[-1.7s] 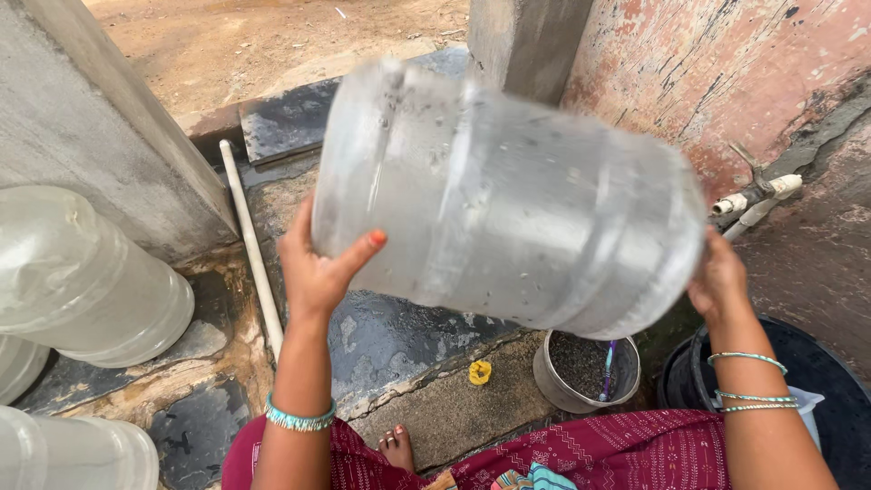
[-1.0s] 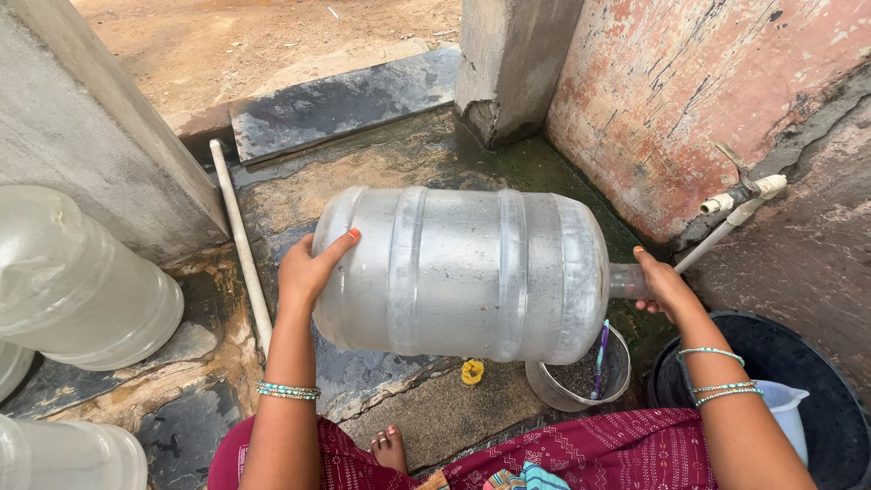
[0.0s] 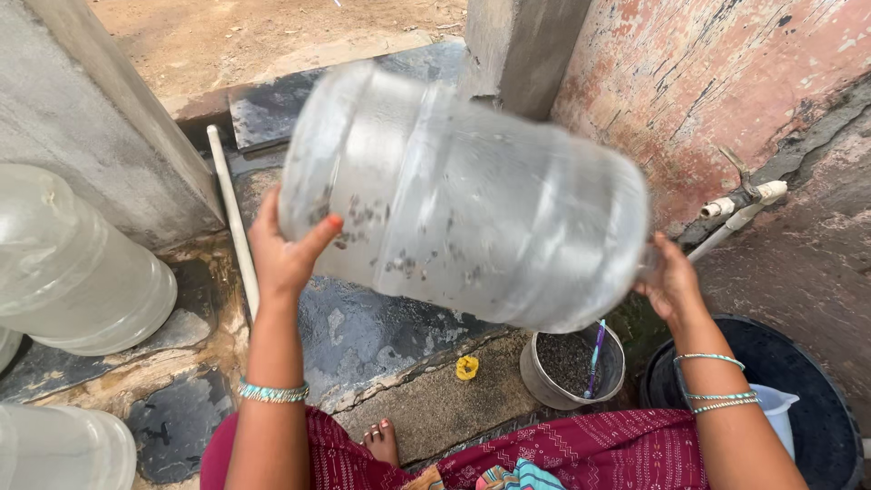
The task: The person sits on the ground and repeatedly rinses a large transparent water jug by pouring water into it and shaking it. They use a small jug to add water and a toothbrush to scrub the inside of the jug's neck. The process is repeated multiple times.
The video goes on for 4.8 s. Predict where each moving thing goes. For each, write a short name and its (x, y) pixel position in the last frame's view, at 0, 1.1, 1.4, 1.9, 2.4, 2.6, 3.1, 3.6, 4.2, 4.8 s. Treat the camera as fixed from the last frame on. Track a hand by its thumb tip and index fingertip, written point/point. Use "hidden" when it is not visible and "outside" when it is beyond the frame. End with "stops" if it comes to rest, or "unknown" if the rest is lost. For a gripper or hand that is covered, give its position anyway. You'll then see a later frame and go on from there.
large transparent water jug: (463, 201) (466, 306) (489, 190) (491, 223) (499, 151) (588, 178) (695, 128) (549, 106) (614, 197) (609, 196)
left hand: (338, 229)/(302, 192) (372, 244)/(329, 257) (296, 209)/(304, 194) (353, 225)/(335, 216) (351, 194)/(305, 123) (538, 311)/(446, 98) (671, 236)/outside (539, 266)/(523, 232) (582, 285)/(576, 265) (577, 279)/(567, 262)
right hand: (662, 241)/(638, 243) (634, 261)/(626, 295) (747, 221)/(729, 220) (733, 228)/(704, 242) (739, 226)/(715, 213) (647, 263)/(622, 245) (550, 270)/(532, 255) (553, 244)/(540, 229) (610, 275)/(593, 259) (613, 291)/(604, 275)

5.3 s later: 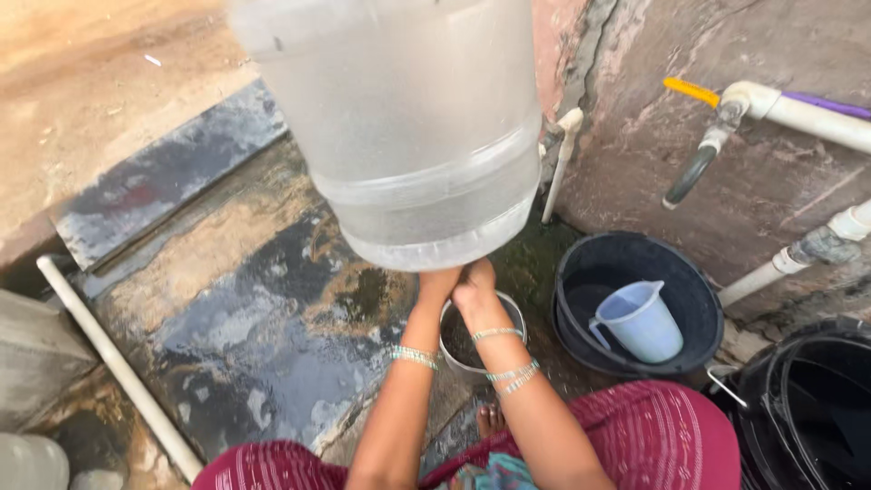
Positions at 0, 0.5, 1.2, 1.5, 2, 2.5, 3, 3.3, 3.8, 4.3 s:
large transparent water jug: (408, 122) (427, 145) (459, 169) (484, 108) (480, 95) (483, 124) (394, 159) (301, 202) (338, 246) (333, 244)
small pale blue plastic mug: (640, 321) (640, 321) (640, 321) (640, 321) (640, 321) (640, 321) (640, 321) (640, 321) (640, 321) (625, 290)
left hand: (468, 246)/(457, 231) (470, 264)/(460, 252) (476, 267)/(467, 251) (499, 274)/(492, 250) (502, 263)/(483, 241) (496, 255)/(479, 240) (489, 240)/(481, 230) (381, 197)/(398, 191) (318, 219)/(366, 209) (289, 222)/(347, 207)
right hand: (470, 245)/(455, 236) (484, 262)/(466, 251) (498, 274)/(483, 263) (497, 266)/(483, 246) (491, 259)/(484, 251) (494, 261)/(482, 252) (509, 252)/(497, 249) (503, 250)/(487, 253) (502, 253)/(514, 257) (593, 297)/(594, 295)

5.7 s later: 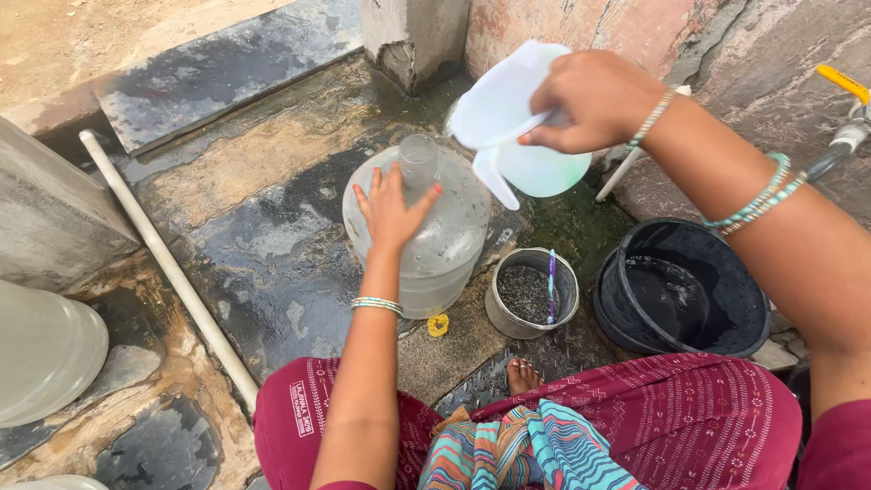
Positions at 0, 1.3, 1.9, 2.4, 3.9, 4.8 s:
large transparent water jug: (418, 229) (418, 229) (418, 229) (418, 229) (482, 162) (423, 134)
small pale blue plastic mug: (524, 122) (503, 100) (547, 145) (676, 287) (735, 215) (735, 215)
left hand: (436, 188)/(394, 162) (450, 209)/(394, 188) (430, 213)/(377, 195) (445, 246)/(418, 219) (354, 276)/(359, 267) (249, 145)/(249, 129)
right hand: (535, 141)/(554, 121) (480, 147)/(494, 122) (511, 198)/(514, 186) (651, 280)/(669, 272) (580, 26)/(596, 5) (621, 164)/(601, 170)

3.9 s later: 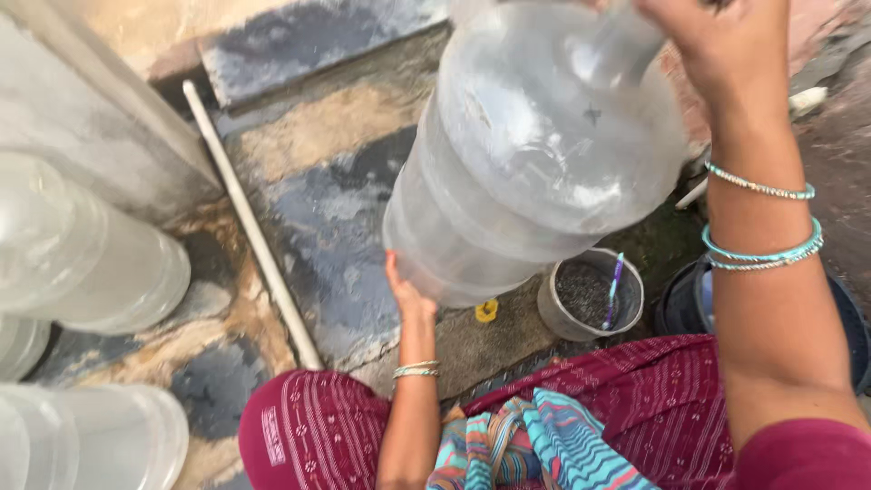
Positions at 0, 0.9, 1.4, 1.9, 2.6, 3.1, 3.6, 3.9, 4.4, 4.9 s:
large transparent water jug: (524, 152) (464, 118) (491, 211) (505, 104) (493, 127) (503, 172) (501, 105) (527, 131) (502, 169) (503, 139)
left hand: (385, 255)/(394, 245) (281, 119)/(286, 102) (387, 164)/(356, 172) (274, 147)/(292, 110) (320, 154)/(301, 124) (390, 154)/(346, 137) (261, 147)/(249, 101) (369, 183)/(312, 108) (368, 160)/(350, 145) (388, 157)/(338, 106)
right hand: (648, 5)/outside (692, 167)/(668, 171) (666, 209)/(642, 232) (753, 150)/(734, 135) (739, 160)/(694, 167) (694, 195)/(664, 197) (777, 140)/(747, 140) (791, 136)/(754, 128) (725, 154)/(697, 168) (704, 169)/(679, 170)

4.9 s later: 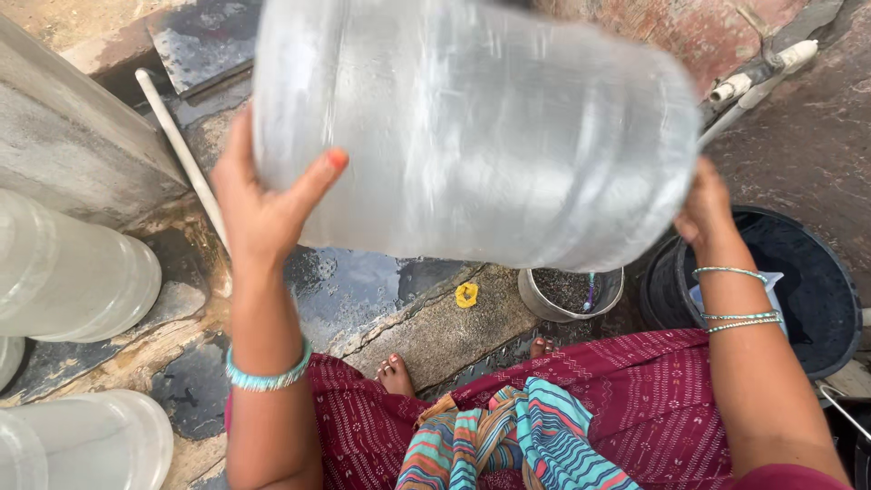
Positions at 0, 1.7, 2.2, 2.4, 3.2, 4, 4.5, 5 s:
large transparent water jug: (474, 132) (587, 105) (724, 98) (770, 169) (763, 129) (606, 60) (751, 107) (694, 80)
right hand: (690, 153)/(666, 154) (542, 235)/(523, 220) (566, 244)/(547, 228) (572, 234)/(553, 218) (639, 228)/(621, 211) (591, 215)/(574, 195) (602, 236)/(587, 215) (607, 223)/(595, 202)

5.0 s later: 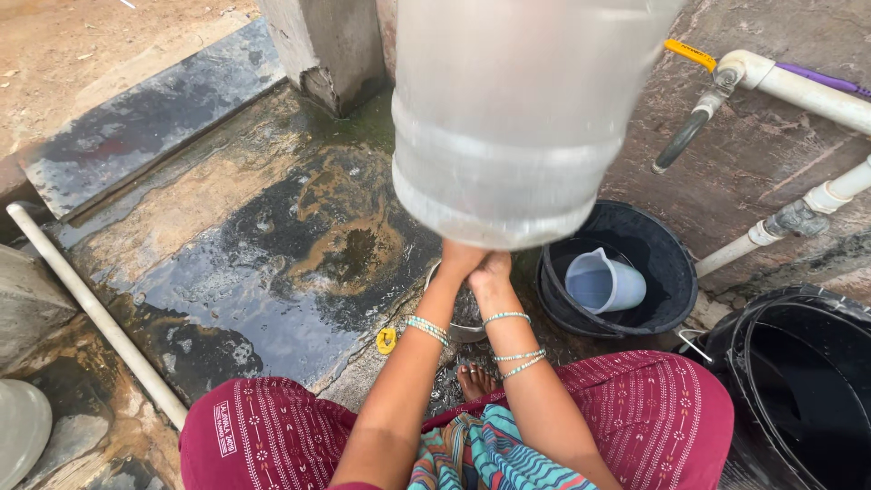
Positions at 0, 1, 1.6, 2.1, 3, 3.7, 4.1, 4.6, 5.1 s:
large transparent water jug: (517, 109) (482, 101) (362, 148) (250, 154) (365, 221) stops
small pale blue plastic mug: (606, 283) (606, 283) (606, 283) (601, 268) (612, 248) (336, 130) (310, 117) (297, 95) (415, 133)
left hand: (500, 229)/(481, 207) (491, 223)/(462, 203) (469, 254)/(455, 233) (403, 157)/(414, 149) (356, 171)/(393, 178) (380, 197)/(331, 173) (371, 195)/(335, 173) (373, 196)/(328, 178) (408, 242)/(399, 207)
right hand: (491, 229)/(478, 215) (478, 228)/(460, 217) (484, 244)/(474, 239) (607, 287)/(604, 283) (620, 249)/(630, 239) (422, 137)/(425, 114) (391, 124)/(388, 106) (375, 133)/(384, 114) (443, 182)/(448, 169)

